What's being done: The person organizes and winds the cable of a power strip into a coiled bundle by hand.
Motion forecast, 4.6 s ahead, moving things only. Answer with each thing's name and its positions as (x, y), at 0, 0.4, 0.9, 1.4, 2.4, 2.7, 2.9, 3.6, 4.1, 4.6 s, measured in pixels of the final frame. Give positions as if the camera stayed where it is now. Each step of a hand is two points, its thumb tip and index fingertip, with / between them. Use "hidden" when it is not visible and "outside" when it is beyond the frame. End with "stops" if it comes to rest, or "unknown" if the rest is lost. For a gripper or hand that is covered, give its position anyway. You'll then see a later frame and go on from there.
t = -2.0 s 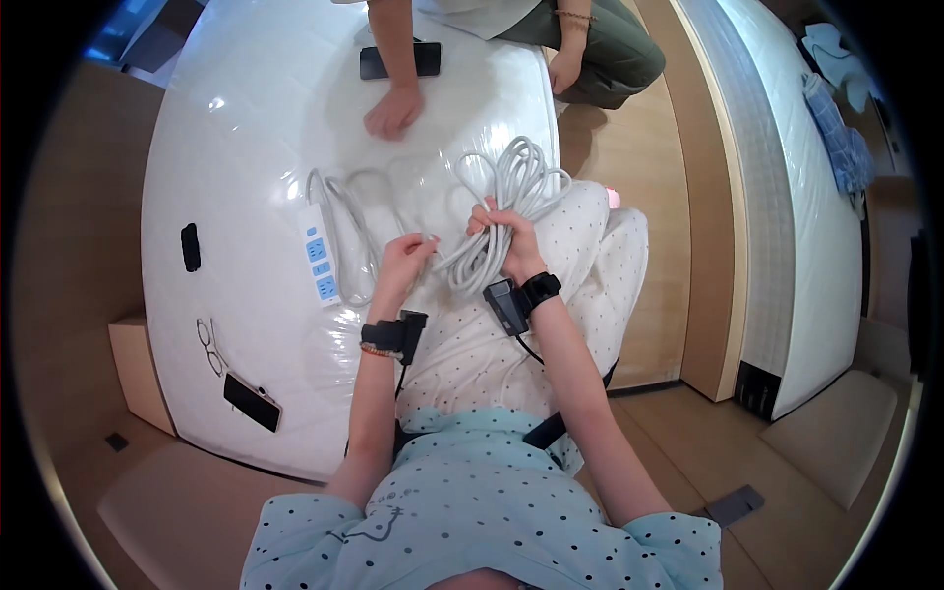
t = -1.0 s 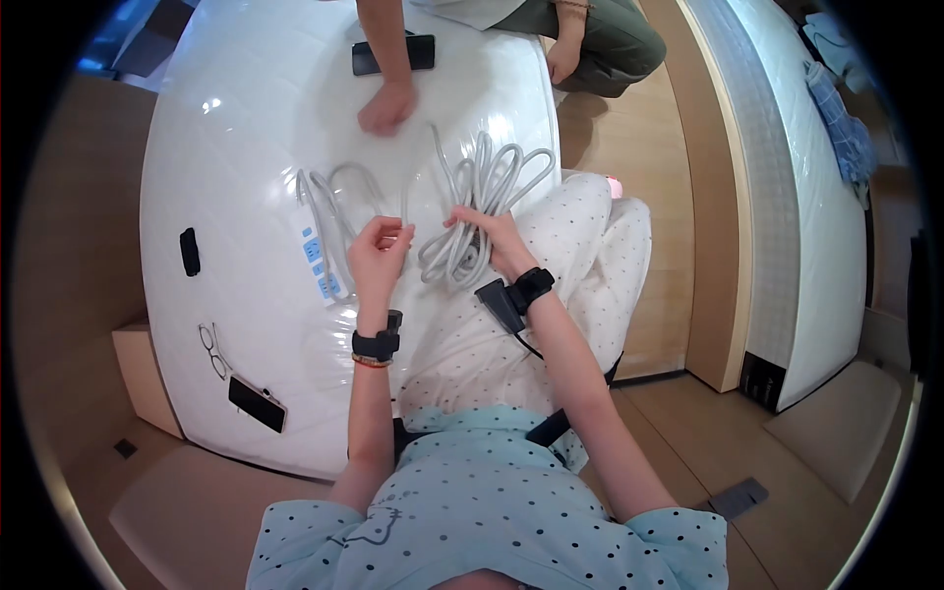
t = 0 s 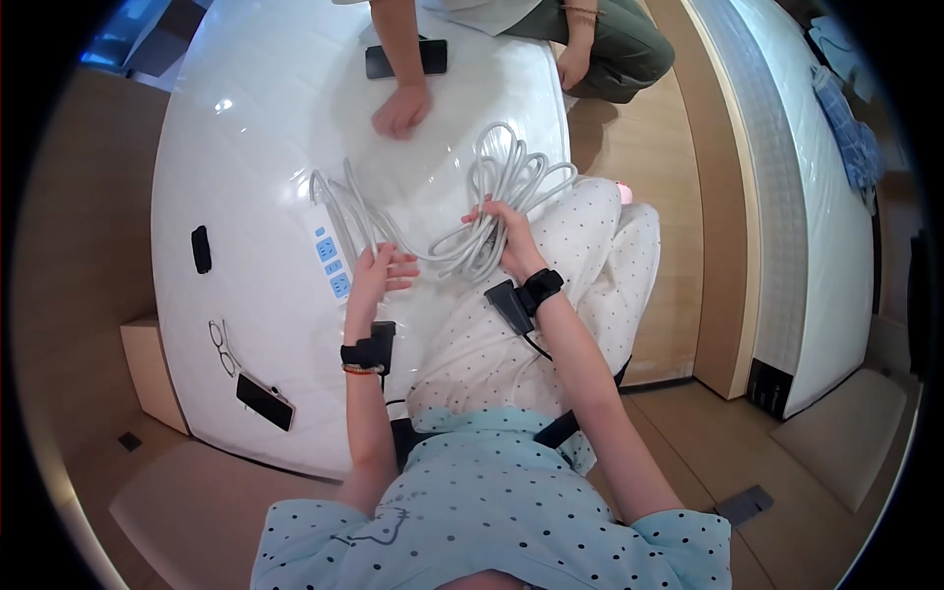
white power strip with long grey cable: (469, 229) (459, 219) (472, 222) (475, 220) (497, 223) (494, 225) (473, 222) stops
left hand: (391, 243)/(398, 250) (423, 240)/(431, 227) (419, 239)/(409, 223) (419, 228)/(416, 221) (464, 232)/(475, 239) (379, 211)/(384, 210) (409, 210)/(408, 202) (433, 237)/(434, 228) (461, 240)/(466, 225) (395, 223)/(370, 210)
right hand: (486, 207)/(478, 209) (478, 218)/(468, 210) (488, 213)/(479, 206) (488, 218)/(477, 209) (532, 205)/(513, 209) (510, 204)/(492, 203) (473, 219)/(463, 221) (483, 214)/(471, 216) (476, 212)/(469, 212) (472, 217)/(470, 216)

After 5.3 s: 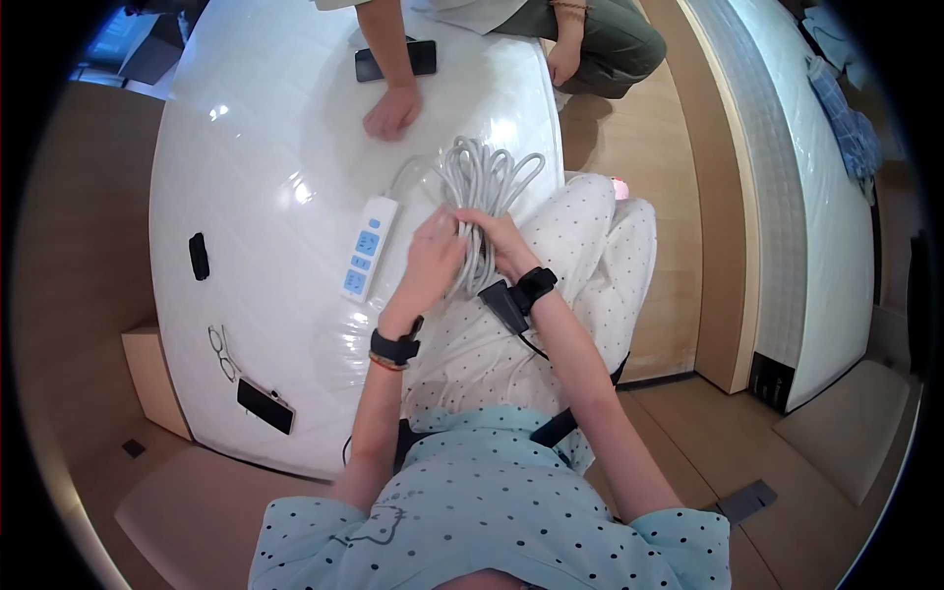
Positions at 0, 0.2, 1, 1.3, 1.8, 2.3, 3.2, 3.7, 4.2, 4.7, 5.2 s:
white power strip with long grey cable: (469, 212) (467, 215) (453, 224) (418, 231) (404, 239) (387, 243) (399, 239) stops
left hand: (462, 247)/(441, 211) (389, 255)/(352, 237) (447, 245)/(422, 228) (351, 263)/(346, 252) (366, 244)/(325, 229) (437, 250)/(429, 248) (466, 241)/(480, 246) (463, 257)/(448, 240) (488, 289)/(473, 265) (457, 282)/(456, 259) (494, 292)/(477, 250)
right hand: (460, 213)/(457, 212) (463, 213)/(457, 220) (467, 209)/(450, 220) (472, 215)/(464, 220) (477, 257)/(472, 214) (490, 228)/(493, 231) (551, 223)/(548, 244) (500, 247)/(481, 279) (488, 263)/(462, 289) (491, 231)/(487, 230) (485, 226)/(467, 245)

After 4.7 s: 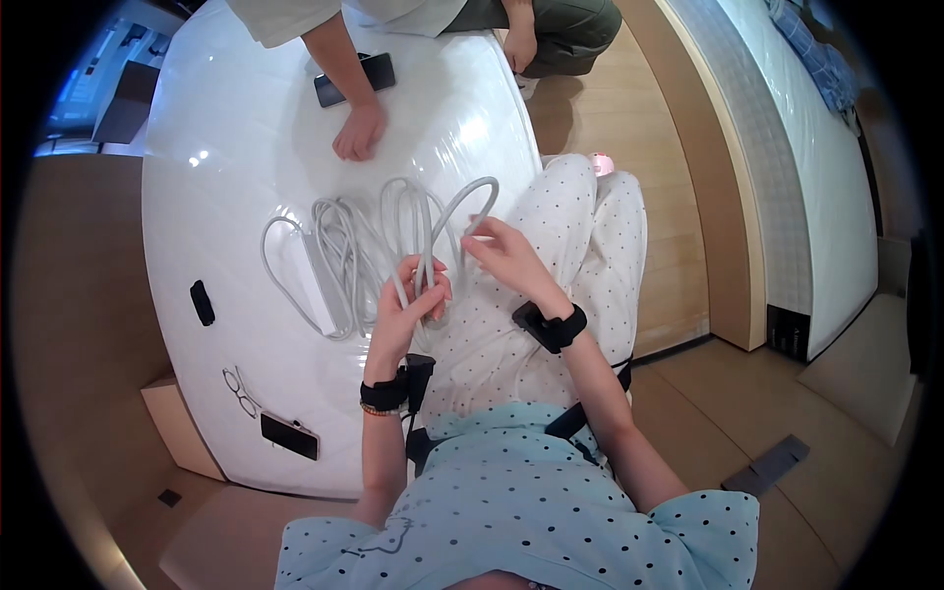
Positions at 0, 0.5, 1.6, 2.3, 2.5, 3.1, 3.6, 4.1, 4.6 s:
white power strip with long grey cable: (375, 257) (378, 255) (353, 263) (366, 263) (354, 266) (350, 270) (354, 270) (367, 260) (377, 252)
left hand: (443, 289)/(439, 267) (484, 292)/(460, 253) (370, 283)/(377, 275) (439, 302)/(428, 274) (377, 287)/(383, 287) (389, 296)/(398, 302) (392, 288)/(398, 289) (423, 286)/(424, 285) (460, 291)/(433, 248)
right hand: (471, 231)/(468, 231) (459, 229)/(447, 250) (434, 249)/(438, 253) (434, 250)/(437, 235) (437, 252)/(456, 253) (413, 243)/(404, 246) (473, 245)/(447, 215) (474, 209)/(477, 202) (408, 246)/(405, 225)

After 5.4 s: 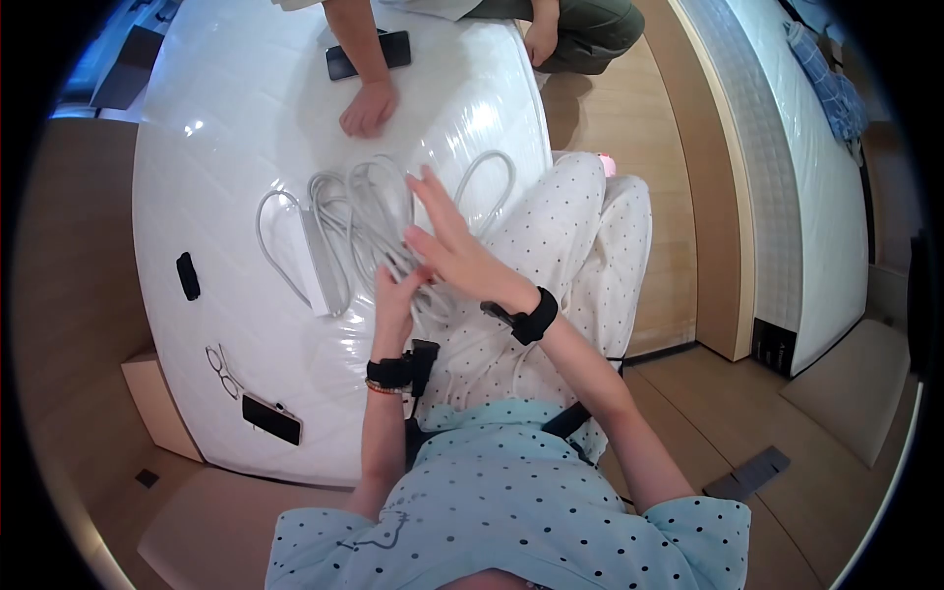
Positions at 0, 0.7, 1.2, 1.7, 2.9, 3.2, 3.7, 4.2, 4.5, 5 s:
white power strip with long grey cable: (381, 236) (359, 243) (373, 237) (447, 239) (448, 247) (454, 244) (442, 233) (452, 235) stops
left hand: (426, 269)/(418, 251) (397, 270)/(396, 267) (457, 264)/(437, 243) (415, 249)/(400, 245) (298, 267)/(280, 253) (395, 228)/(385, 233) (450, 240)/(449, 231) (413, 247)/(418, 244) (455, 243)/(456, 222) (377, 251)/(386, 269)
right hand: (414, 235)/(422, 178) (437, 236)/(466, 199) (446, 254)/(447, 208) (461, 221)/(454, 210) (490, 222)/(491, 216) (473, 230)/(474, 225) (452, 230)/(448, 226) (469, 228)/(463, 231) (452, 224)/(447, 212) (475, 221)/(466, 219)

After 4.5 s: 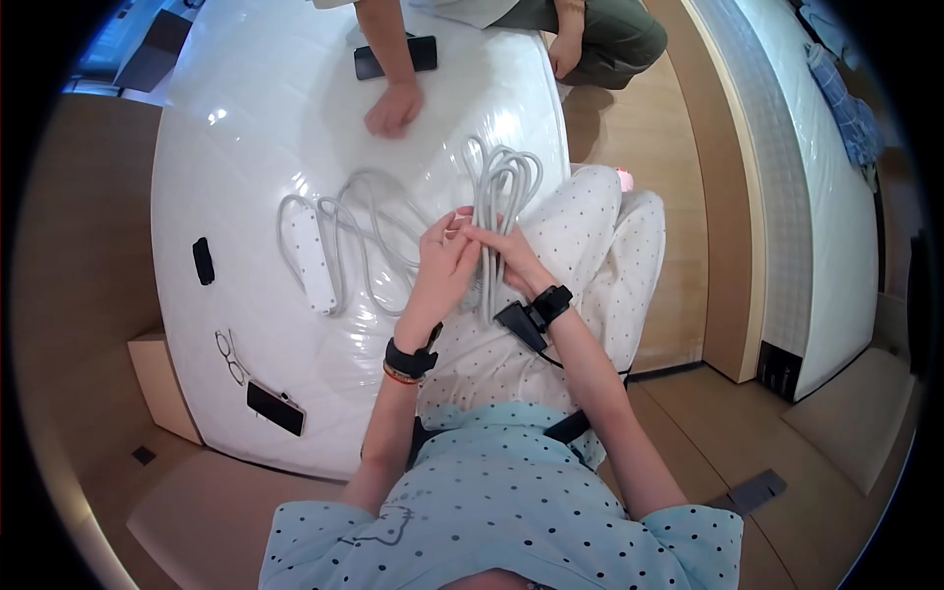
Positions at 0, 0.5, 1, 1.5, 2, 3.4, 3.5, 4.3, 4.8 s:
left hand: (472, 245)/(474, 225) (394, 249)/(401, 268) (362, 240)/(374, 220) (416, 242)/(405, 222) (443, 251)/(443, 226) (360, 228)/(361, 208) (382, 232)/(385, 210) (447, 245)/(452, 209) (437, 236)/(450, 224)
right hand: (470, 227)/(466, 216) (492, 226)/(484, 223) (489, 231)/(483, 229) (480, 227)/(476, 229) (480, 228)/(466, 211) (481, 228)/(470, 218) (478, 225)/(468, 217) (487, 237)/(464, 223) (488, 230)/(468, 213)

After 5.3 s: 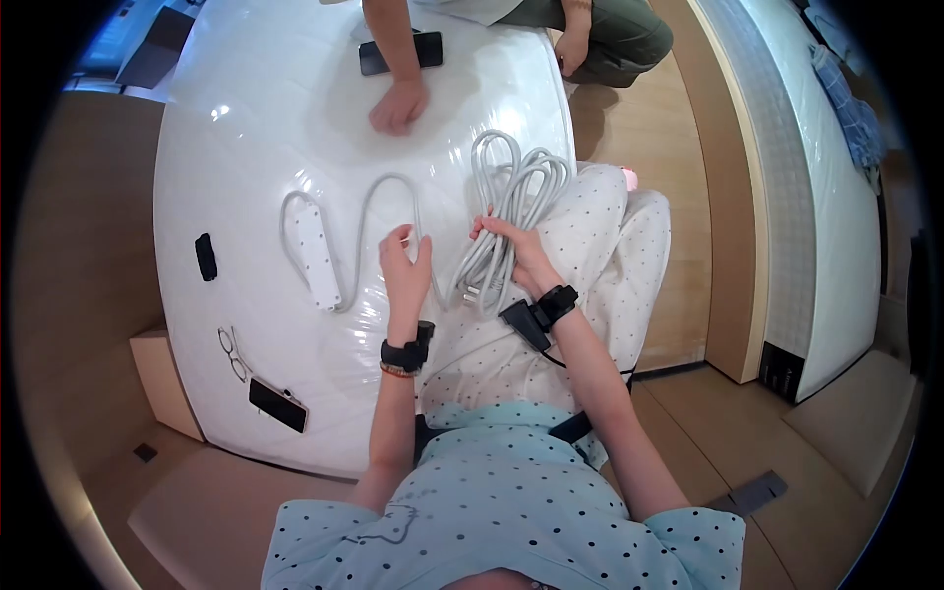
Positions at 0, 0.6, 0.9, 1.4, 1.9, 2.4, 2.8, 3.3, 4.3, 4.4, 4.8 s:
white power strip with long grey cable: (481, 230) (476, 231) (480, 231) (476, 228) (481, 224) (485, 223) (481, 226) (476, 220) (387, 238) stops
left hand: (423, 237)/(413, 228) (462, 242)/(464, 219) (405, 260)/(391, 247) (373, 242)/(377, 222) (458, 258)/(465, 244) (419, 232)/(419, 213) (466, 256)/(471, 238) (390, 235)/(361, 227) (358, 263)/(323, 246) (340, 264)/(304, 248) (402, 263)/(389, 272)
right hand: (487, 221)/(483, 213) (484, 231)/(472, 228) (487, 229)/(474, 229) (479, 229)/(465, 226) (484, 226)/(469, 212) (486, 224)/(476, 214) (471, 225)/(471, 220) (466, 225)/(466, 223) (464, 227)/(462, 223) (465, 227)/(460, 224) (471, 220)/(462, 221)

